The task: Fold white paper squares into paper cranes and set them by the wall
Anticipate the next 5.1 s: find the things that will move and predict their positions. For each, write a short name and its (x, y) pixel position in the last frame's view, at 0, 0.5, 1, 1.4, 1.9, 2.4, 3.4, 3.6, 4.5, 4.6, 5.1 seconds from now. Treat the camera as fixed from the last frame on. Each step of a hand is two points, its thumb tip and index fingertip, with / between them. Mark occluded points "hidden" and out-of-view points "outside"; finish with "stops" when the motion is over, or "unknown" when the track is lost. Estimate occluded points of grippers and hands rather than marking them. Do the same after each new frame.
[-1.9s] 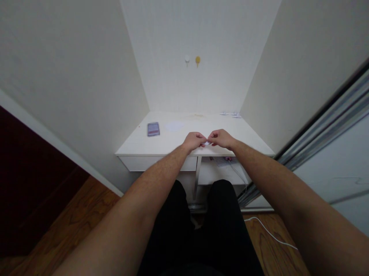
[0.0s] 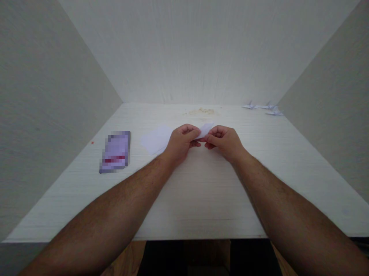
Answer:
left hand: (201, 131)/(197, 133) (202, 134)/(200, 139) (205, 133)/(205, 136) (208, 134)/(207, 135) (207, 135)/(207, 137) (208, 136)/(208, 139) (208, 136)/(208, 139) (208, 135)/(208, 139) stops

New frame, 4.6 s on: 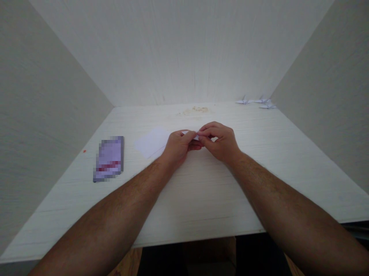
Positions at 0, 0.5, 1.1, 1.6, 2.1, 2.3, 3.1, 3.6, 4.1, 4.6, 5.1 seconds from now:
right hand: (200, 136)/(197, 138) (201, 134)/(200, 135) (201, 135)/(200, 135) (201, 134)/(202, 135) (201, 136)/(203, 133) (201, 136)/(203, 132) (201, 136)/(204, 132) (201, 136)/(203, 133) (200, 136)/(204, 133) (200, 136)/(205, 131) (200, 137)/(206, 129)

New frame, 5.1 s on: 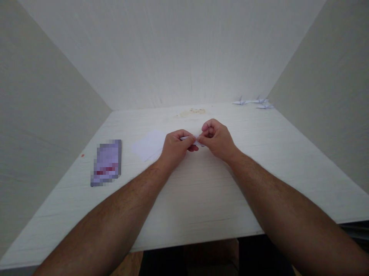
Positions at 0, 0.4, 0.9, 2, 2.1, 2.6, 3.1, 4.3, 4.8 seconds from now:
left hand: (197, 137)/(194, 140) (197, 138)/(196, 141) (197, 137)/(195, 140) (196, 137)/(194, 140) (196, 136)/(194, 140) (195, 136)/(192, 140) (178, 122)/(192, 134) (197, 139)/(196, 141) (197, 140)/(196, 142)
right hand: (197, 139)/(203, 131) (197, 140)/(199, 132) (198, 138)/(200, 132) (199, 140)/(204, 133) (199, 141)/(203, 134) (198, 140)/(204, 133) (198, 136)/(198, 134) (198, 138)/(199, 140) (198, 138)/(197, 139)

